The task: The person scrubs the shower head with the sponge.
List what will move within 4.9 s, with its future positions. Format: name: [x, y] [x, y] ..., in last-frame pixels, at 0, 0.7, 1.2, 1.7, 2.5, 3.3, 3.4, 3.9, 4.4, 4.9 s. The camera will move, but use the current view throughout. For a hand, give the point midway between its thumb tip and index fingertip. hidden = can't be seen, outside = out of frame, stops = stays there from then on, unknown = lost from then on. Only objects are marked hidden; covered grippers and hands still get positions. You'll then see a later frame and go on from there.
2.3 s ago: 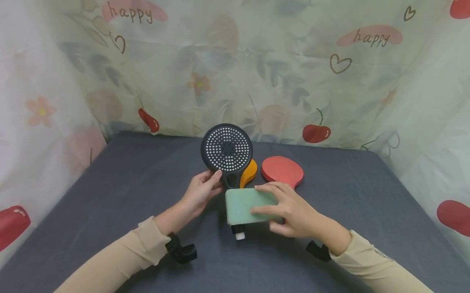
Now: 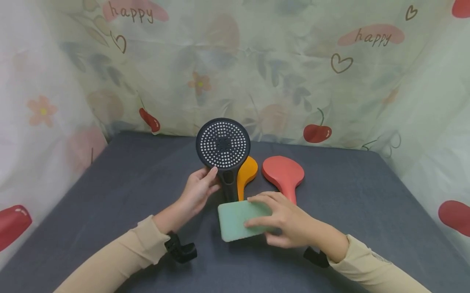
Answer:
green sponge: [245, 220] [250, 206] [249, 201] [250, 212] [249, 212] [249, 219] [250, 216] [255, 195] [254, 189] [248, 222]
left hand: [219, 166] [219, 169] [220, 171] [220, 168] [230, 173] [231, 172] [231, 173] [232, 177] [234, 178] [231, 175]
right hand: [256, 225] [259, 216] [257, 211] [258, 221] [259, 221] [260, 225] [261, 223] [263, 206] [261, 200] [260, 226]

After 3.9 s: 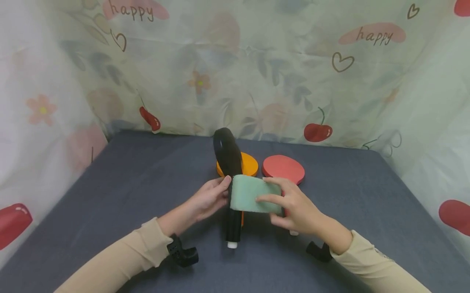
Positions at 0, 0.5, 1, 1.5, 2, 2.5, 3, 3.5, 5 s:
green sponge: [256, 195] [255, 188] [248, 221] [256, 183] [245, 228] [258, 181] [253, 209] [253, 202] [255, 179]
right hand: [263, 205] [261, 199] [260, 225] [262, 196] [258, 232] [264, 195] [261, 219] [261, 211] [260, 194]

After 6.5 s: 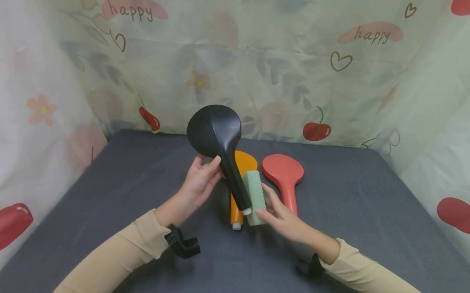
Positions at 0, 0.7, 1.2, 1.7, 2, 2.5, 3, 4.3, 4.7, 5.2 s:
black shower head: [222, 148] [214, 150] [208, 151] [207, 149] [207, 148] [208, 149] [211, 156] [190, 174] stops
green sponge: [255, 197] [242, 212] [253, 202] [267, 188] [266, 188] [269, 180] [285, 175] [294, 176] [294, 175] [290, 177]
left hand: [218, 154] [213, 154] [209, 154] [209, 153] [210, 152] [209, 152] [209, 159] [182, 174] [187, 159] [232, 186]
right hand: [257, 194] [246, 220] [258, 210] [267, 188] [269, 185] [271, 181] [285, 176] [294, 176] [294, 175] [290, 177]

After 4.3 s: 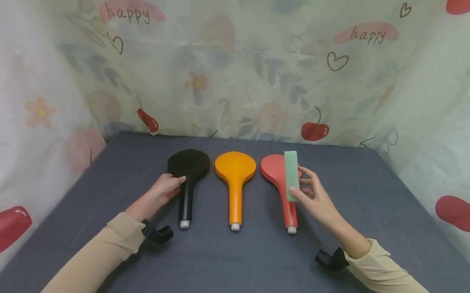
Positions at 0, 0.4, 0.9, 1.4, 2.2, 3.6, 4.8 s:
orange shower head: [236, 177] [236, 177] [236, 177] [236, 179] [240, 175] [243, 187] [250, 180]
green sponge: [292, 176] [292, 175] [287, 176] [284, 177] [274, 176] [261, 173] [283, 146]
left hand: [181, 175] [186, 160] [231, 186] [239, 192] [245, 197] [246, 199] [249, 201]
right hand: [292, 176] [292, 175] [288, 176] [285, 178] [273, 181] [262, 181] [279, 158]

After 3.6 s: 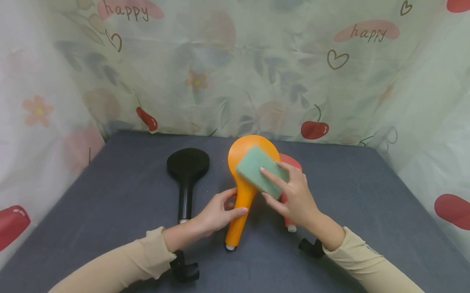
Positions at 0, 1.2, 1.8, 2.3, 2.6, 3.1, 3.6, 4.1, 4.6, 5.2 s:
orange shower head: [246, 186] [252, 180] [254, 176] [254, 183] [254, 182] [260, 164] [251, 178] [243, 169] [247, 172] [248, 173]
green sponge: [261, 172] [283, 145] [246, 177] [275, 150] [277, 149] [245, 183] [281, 152] [259, 172] [279, 154] [278, 151]
right hand: [262, 180] [279, 157] [252, 188] [274, 164] [275, 162] [252, 194] [280, 166] [265, 187] [277, 171] [279, 167]

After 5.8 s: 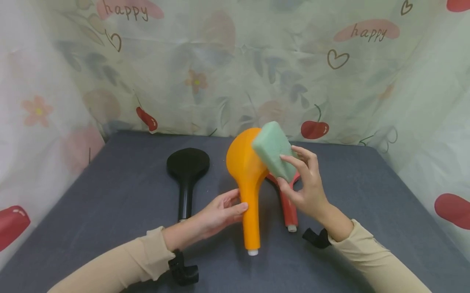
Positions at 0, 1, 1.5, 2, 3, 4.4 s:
green sponge: [275, 151] [286, 137] [282, 139] [285, 136] [291, 128] [269, 136]
left hand: [251, 196] [250, 196] [247, 191] [245, 189] [240, 185] [240, 187]
right hand: [281, 166] [289, 150] [286, 152] [290, 147] [299, 135] [272, 152]

